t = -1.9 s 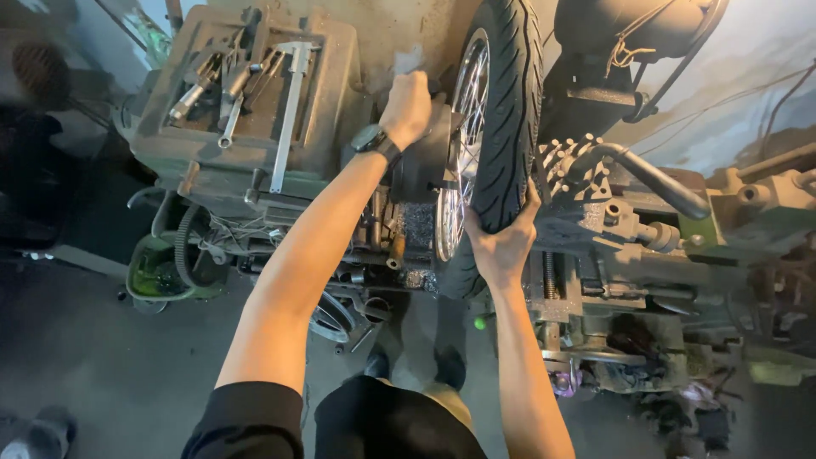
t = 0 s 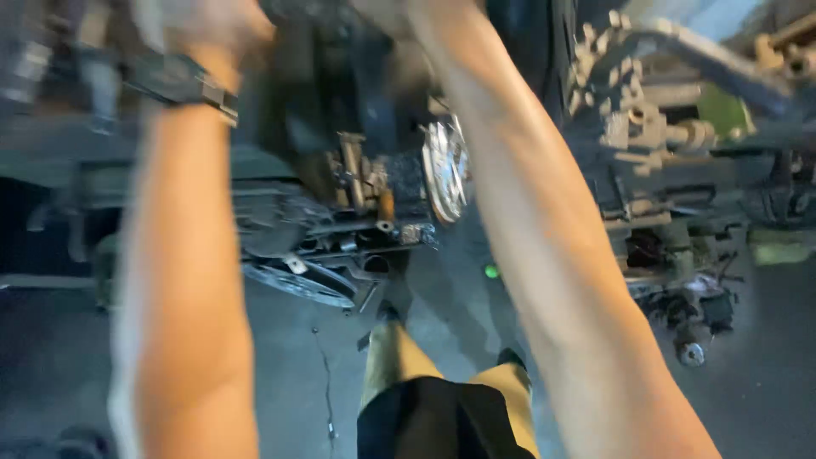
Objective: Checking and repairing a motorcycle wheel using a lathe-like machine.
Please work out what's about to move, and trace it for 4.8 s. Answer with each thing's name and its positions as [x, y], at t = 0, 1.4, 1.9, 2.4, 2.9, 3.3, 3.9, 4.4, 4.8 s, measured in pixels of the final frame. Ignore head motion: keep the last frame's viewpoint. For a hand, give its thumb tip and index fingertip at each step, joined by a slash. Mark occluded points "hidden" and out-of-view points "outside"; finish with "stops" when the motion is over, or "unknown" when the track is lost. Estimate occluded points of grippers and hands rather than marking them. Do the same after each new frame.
spoked motorcycle wheel with black tire: [491, 102] [483, 91] [501, 95] [500, 110] [475, 103] [477, 96] [515, 108] [501, 110] [501, 110]
small metal lathe switch lever: [296, 265] [296, 265] [296, 265] [296, 265] [296, 265] [296, 265] [296, 265] [320, 256] [334, 246]
right hand: [438, 82]/[440, 56] outside outside [544, 228]/[559, 180] [548, 251]/[544, 233] [547, 254]/[541, 244] [534, 59]/outside [491, 313]/[498, 304] [548, 310]/[546, 301]

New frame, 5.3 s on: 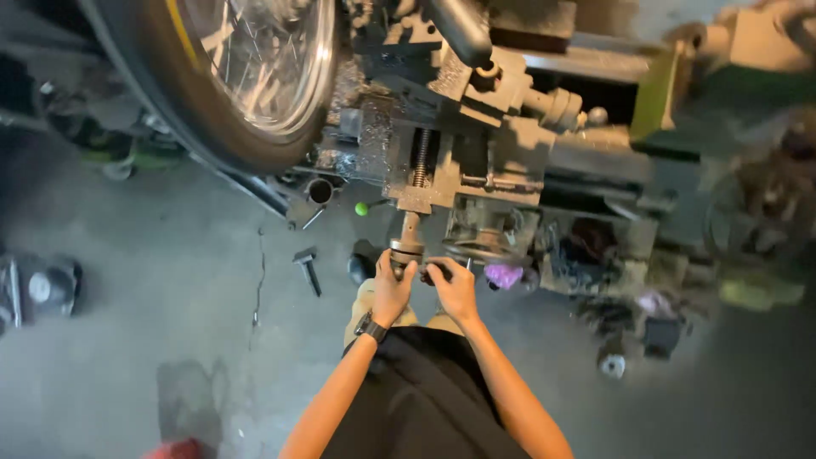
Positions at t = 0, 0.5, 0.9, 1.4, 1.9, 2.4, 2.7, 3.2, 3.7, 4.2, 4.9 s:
carriage handwheel: [482, 252] [493, 255] [492, 253] [484, 257] [454, 256] [412, 256] [377, 255] hidden hidden hidden hidden
left hand: [409, 264]/[391, 250] [405, 265]/[387, 247] [405, 264]/[388, 246] [405, 260]/[386, 249] [226, 184]/[237, 188] [184, 179]/[214, 179] [306, 224]/[320, 247] [340, 235]/[345, 253] [343, 250]/[343, 265] [344, 253]/[343, 267] [344, 256]/[342, 270]
right hand: [427, 268]/[423, 262] [471, 271]/[467, 268] [475, 266]/[470, 261] [451, 268]/[447, 265] [378, 216]/[379, 204] [384, 14]/outside [384, 22]/[390, 0] [387, 24]/[392, 8] stops

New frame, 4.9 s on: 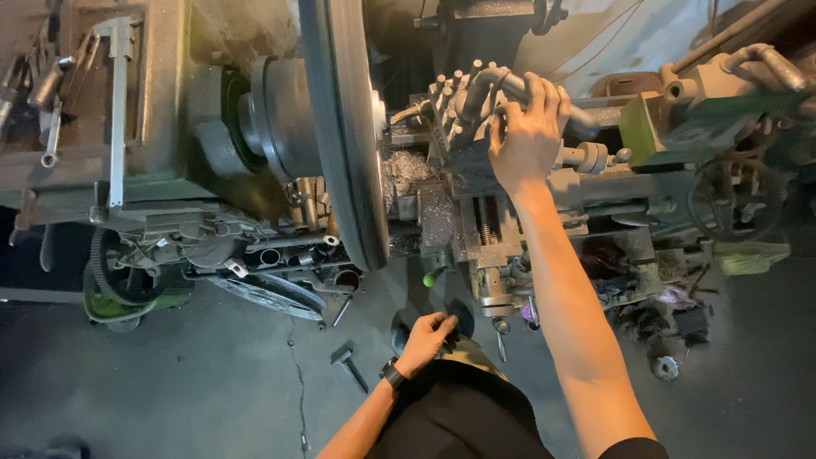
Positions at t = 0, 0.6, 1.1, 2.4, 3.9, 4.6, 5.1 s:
left hand: [454, 319]/[452, 334] [454, 320]/[455, 334] [453, 321]/[455, 334] [452, 323]/[454, 335] [452, 327]/[455, 338] [518, 325]/[522, 337] [437, 332]/[446, 340]
right hand: [495, 120]/[502, 109] [495, 119]/[502, 111] [496, 119]/[502, 109] [497, 119]/[503, 110] [497, 119]/[503, 109] [494, 146]/[510, 112] [492, 138]/[509, 115]

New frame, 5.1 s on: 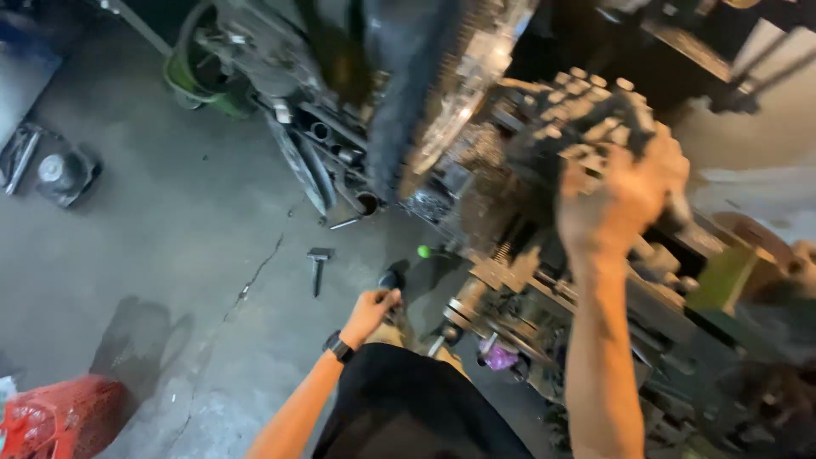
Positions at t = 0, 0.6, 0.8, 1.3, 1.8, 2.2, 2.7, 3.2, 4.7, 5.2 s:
spoked motorcycle wheel with black tire: [440, 83] [487, 76] [483, 98] [402, 95] stops
cross-slide crank with round dial: [456, 319] [456, 319] [456, 319] [466, 314] [476, 309] [475, 309] [482, 310] [462, 320] [497, 312] [494, 319]
carriage handwheel: [513, 338] [513, 338] [513, 338] [513, 338] [502, 340] [492, 343] [508, 344] [501, 354] [508, 338] [528, 339]
left hand: [396, 290]/[398, 302] [291, 120]/[301, 129] [288, 121]/[299, 128] [353, 169]/[356, 178] [459, 341]/[444, 326] [452, 324]/[449, 337] [449, 322]/[437, 326] [444, 351]/[443, 345] [471, 322]/[455, 313] [441, 322]/[439, 305]
right hand: [577, 158]/[612, 149] [418, 92]/[458, 75] [422, 184]/[415, 165] [454, 293]/[457, 286] [526, 378]/[526, 378] [467, 337]/[471, 343] [492, 373]/[497, 373] [513, 391]/[519, 390] [550, 367]/[533, 364] [535, 357]/[546, 355]

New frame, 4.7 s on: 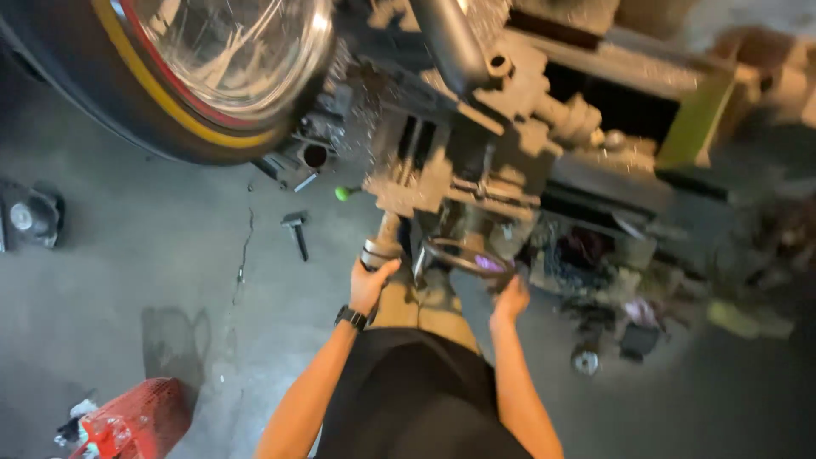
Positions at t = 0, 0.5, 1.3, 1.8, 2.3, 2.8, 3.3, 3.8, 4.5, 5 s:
cross-slide crank with round dial: [380, 256] [381, 264] [381, 271] [380, 279] [383, 282] [377, 263] [371, 260] [382, 259] stops
left hand: [397, 262]/[386, 256] [368, 271]/[370, 252] [374, 276]/[358, 267] [378, 277]/[355, 272] [381, 276]/[357, 274] [405, 295]/[389, 284] [384, 292]/[379, 293] [158, 106]/[169, 102] [335, 243]/[331, 259] [379, 281]/[380, 291]
right hand: [515, 274]/[500, 276] [474, 278]/[491, 270] [472, 280]/[493, 270] [472, 279]/[491, 271] [472, 279]/[491, 270] [473, 281]/[513, 257] [462, 318]/[469, 311] [213, 281]/[223, 271] [427, 290]/[428, 286] [424, 272]/[423, 277]

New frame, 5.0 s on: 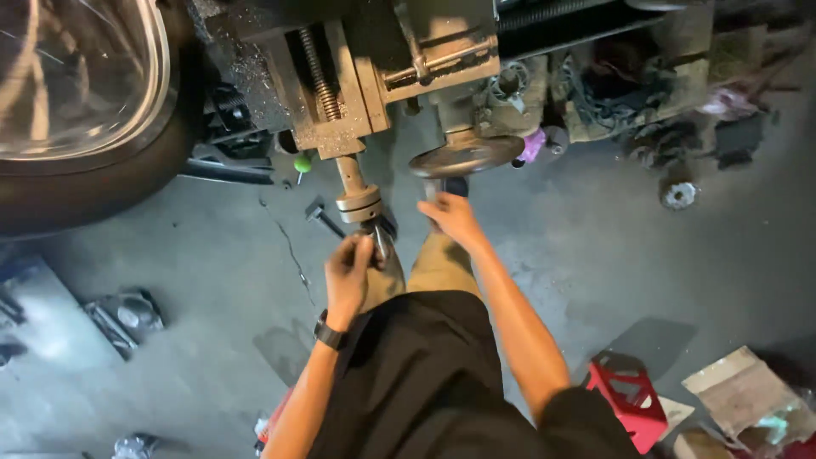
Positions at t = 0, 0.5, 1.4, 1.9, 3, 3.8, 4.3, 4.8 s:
spoked motorcycle wheel with black tire: [83, 96] [83, 96] [83, 96] [83, 96] [83, 96] [83, 96] outside outside
brass-colored cylindrical punch: [162, 102] [162, 102] [162, 102] [199, 105] [223, 205] [174, 162] [194, 184] [201, 190]
carriage handwheel: [465, 157] [479, 169] [476, 165] stops
left hand: [369, 239]/[378, 247] [427, 260]/[432, 267] [190, 112]/[182, 122] [219, 114]/[220, 120] [263, 237]/[234, 202] [192, 212]/[153, 183] outside outside
right hand: [431, 200]/[434, 205] [458, 216]/[463, 214] [212, 242]/[217, 239] [218, 228]/[229, 224] [257, 175]/[233, 165] [222, 107]/[195, 117] [210, 131]/[191, 151] [218, 141]/[206, 173]

